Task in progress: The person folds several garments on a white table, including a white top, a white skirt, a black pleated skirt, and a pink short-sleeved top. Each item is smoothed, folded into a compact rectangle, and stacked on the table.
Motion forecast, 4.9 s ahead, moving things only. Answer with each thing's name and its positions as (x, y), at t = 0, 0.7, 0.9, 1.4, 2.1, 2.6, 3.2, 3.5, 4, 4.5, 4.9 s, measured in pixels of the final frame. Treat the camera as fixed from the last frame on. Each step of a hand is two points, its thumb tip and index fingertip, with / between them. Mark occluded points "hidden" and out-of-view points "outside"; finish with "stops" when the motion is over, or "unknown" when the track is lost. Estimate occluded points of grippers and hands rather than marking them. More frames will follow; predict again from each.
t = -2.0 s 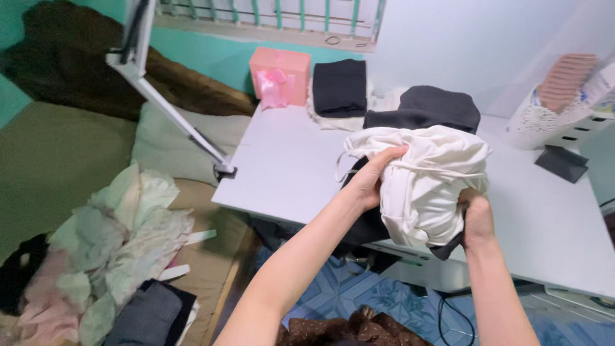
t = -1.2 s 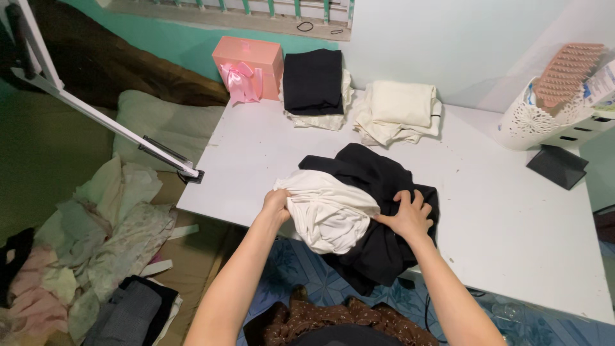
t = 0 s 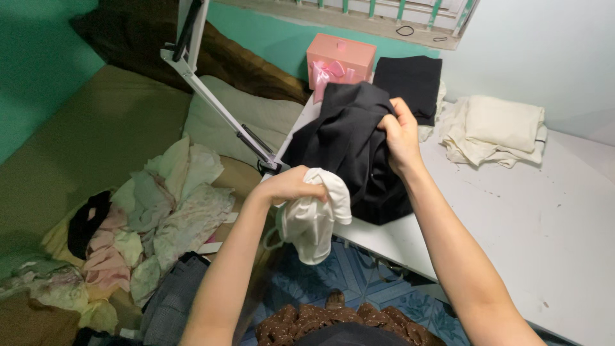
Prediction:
white camisole top: (312, 216) (403, 196) (496, 198) (582, 188) (561, 202) (544, 210) (540, 204) (551, 207) (536, 202) (536, 215) (539, 238)
black pleated skirt: (351, 149) (330, 148) stops
left hand: (321, 197)/(327, 195) (436, 183)/(439, 173) (515, 157)/(510, 169) (587, 144)/(570, 152) (499, 191)/(499, 180) (505, 170)/(502, 167) (486, 177)/(474, 164) (532, 207)/(537, 178) (484, 173)/(473, 172) (496, 228)/(484, 226) (470, 217)/(465, 217)
right hand: (380, 122)/(378, 114) (452, 171)/(440, 161) (543, 190)/(534, 181) outside outside outside outside/(610, 210) (600, 213)/(587, 207) outside outside outside

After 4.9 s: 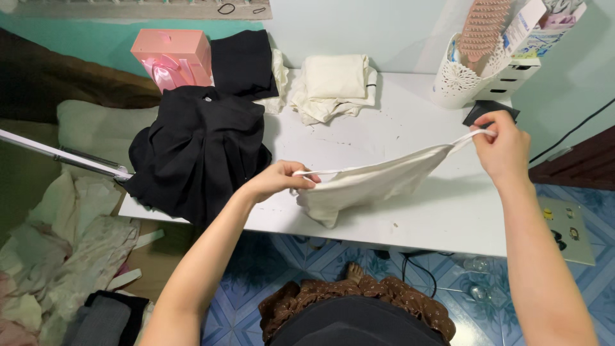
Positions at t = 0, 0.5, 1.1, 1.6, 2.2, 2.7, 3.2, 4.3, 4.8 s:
white camisole top: (370, 185) (361, 200) (326, 221) (287, 239) (294, 254) (333, 255) (347, 228) (363, 180) (367, 178)
left hand: (309, 185)/(308, 185) (263, 199)/(251, 176) (260, 176)/(280, 181) (207, 189)/(232, 190) (151, 186)/(178, 214) (238, 170)/(243, 184) (304, 201)/(307, 192) (320, 100)/(317, 101) (344, 165)/(342, 163)
right hand: (474, 130)/(481, 128) (518, 138)/(515, 134) (435, 185)/(421, 186) (392, 202)/(388, 197) (427, 199)/(421, 215) (440, 176)/(432, 191) (402, 213)/(399, 199) (415, 108)/(415, 105) (385, 163)/(382, 158)

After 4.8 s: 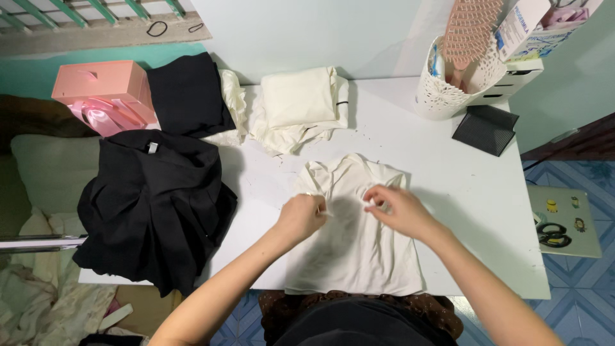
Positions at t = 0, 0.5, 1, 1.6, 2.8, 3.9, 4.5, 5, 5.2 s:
white camisole top: (353, 229) (349, 232) (347, 223) (348, 218) (343, 216) (344, 228) (344, 229) (343, 207) (343, 205)
left hand: (324, 216)/(322, 211) (302, 190)/(301, 170) (281, 166)/(270, 169) (283, 168)/(280, 172) (274, 188)/(275, 181) (336, 215)/(329, 188) (294, 215)/(291, 199) (285, 196)/(279, 187) (278, 207)/(278, 199)
right hand: (372, 208)/(369, 200) (392, 196)/(397, 173) (404, 167)/(406, 162) (384, 145)/(389, 142) (414, 173)/(406, 167) (347, 213)/(345, 186) (384, 207)/(386, 186) (393, 183)/(392, 168) (404, 195)/(401, 182)

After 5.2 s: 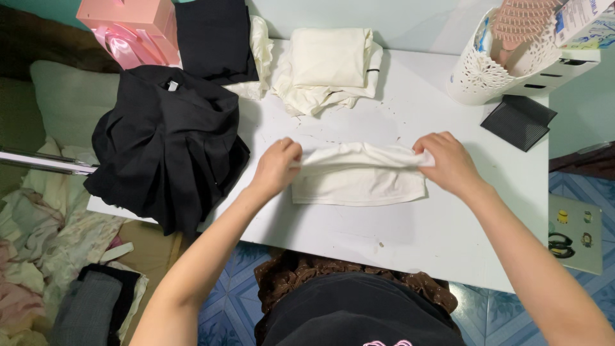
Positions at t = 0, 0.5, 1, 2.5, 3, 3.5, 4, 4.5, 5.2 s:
white camisole top: (359, 173) (358, 189) (361, 193) (346, 194) (372, 187) (374, 188) (371, 187) (386, 185) (412, 189)
left hand: (293, 168)/(295, 160) (315, 206)/(310, 187) (323, 196)/(326, 174) (296, 184)/(287, 187) (320, 184)/(313, 179) (339, 186)/(332, 177) (344, 189)/(331, 184) (344, 189)/(335, 191) (385, 183)/(382, 173)
right hand: (422, 170)/(421, 156) (409, 208)/(403, 189) (402, 203)/(406, 170) (403, 178)/(420, 158) (344, 193)/(345, 171) (373, 191)/(383, 180) (376, 185)/(385, 166) (354, 200)/(372, 170) (422, 183)/(430, 183)

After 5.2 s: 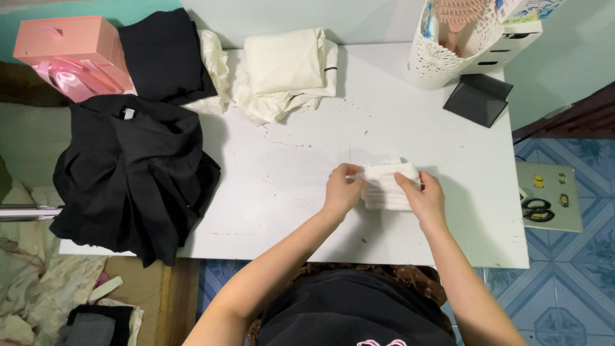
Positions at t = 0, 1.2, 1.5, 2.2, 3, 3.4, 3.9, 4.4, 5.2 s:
white camisole top: (387, 185) (303, 50) (299, 42) (301, 47) (292, 54) stops
black pleated skirt: (135, 178) (135, 178) (135, 178) (135, 178) (135, 186) (173, 224) (243, 239) (283, 276) (308, 300)
left hand: (362, 182)/(358, 172) (283, 54)/(273, 52) (300, 65)/(292, 42) (303, 80)/(289, 45) (196, 179)/(153, 165) (240, 205)/(232, 209) (188, 186)/(190, 173) (198, 201)/(208, 197) (193, 202)/(208, 193)
right hand: (397, 178)/(406, 177) (315, 45)/(319, 51) (307, 47)/(312, 24) (312, 73)/(319, 33) (270, 144)/(261, 122) (218, 174)/(216, 157) (294, 183)/(300, 178) (383, 226)/(408, 194) (443, 182)/(454, 157)

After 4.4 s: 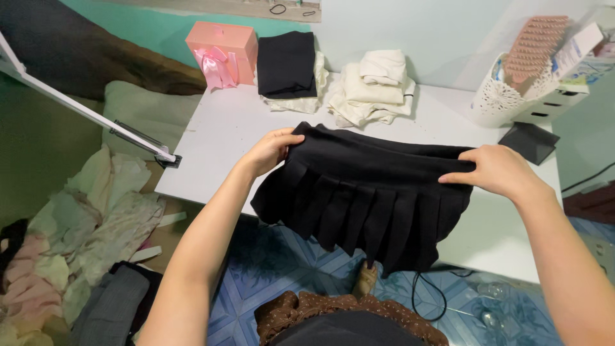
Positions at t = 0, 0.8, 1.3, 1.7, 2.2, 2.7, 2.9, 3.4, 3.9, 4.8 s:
black pleated skirt: (365, 192) (384, 202) (369, 182) (368, 178) (369, 178) (372, 179) (369, 180) (371, 175) (376, 177) (408, 172)
left hand: (300, 137)/(305, 139) (309, 126)/(315, 127) (302, 167)/(285, 159) (292, 160)/(284, 161) (293, 177)/(278, 173) (298, 177)/(289, 173) (289, 196)/(279, 179) (297, 182)/(279, 178) (297, 176)/(294, 172) (406, 194)/(389, 166)
right hand: (443, 181)/(464, 164) (498, 147)/(508, 130) (433, 177)/(466, 165) (455, 172)/(464, 159) (449, 186)/(465, 168) (424, 191)/(439, 172) (437, 189)/(463, 179) (452, 189)/(457, 182) (362, 178)/(368, 154) (383, 162)/(384, 156)

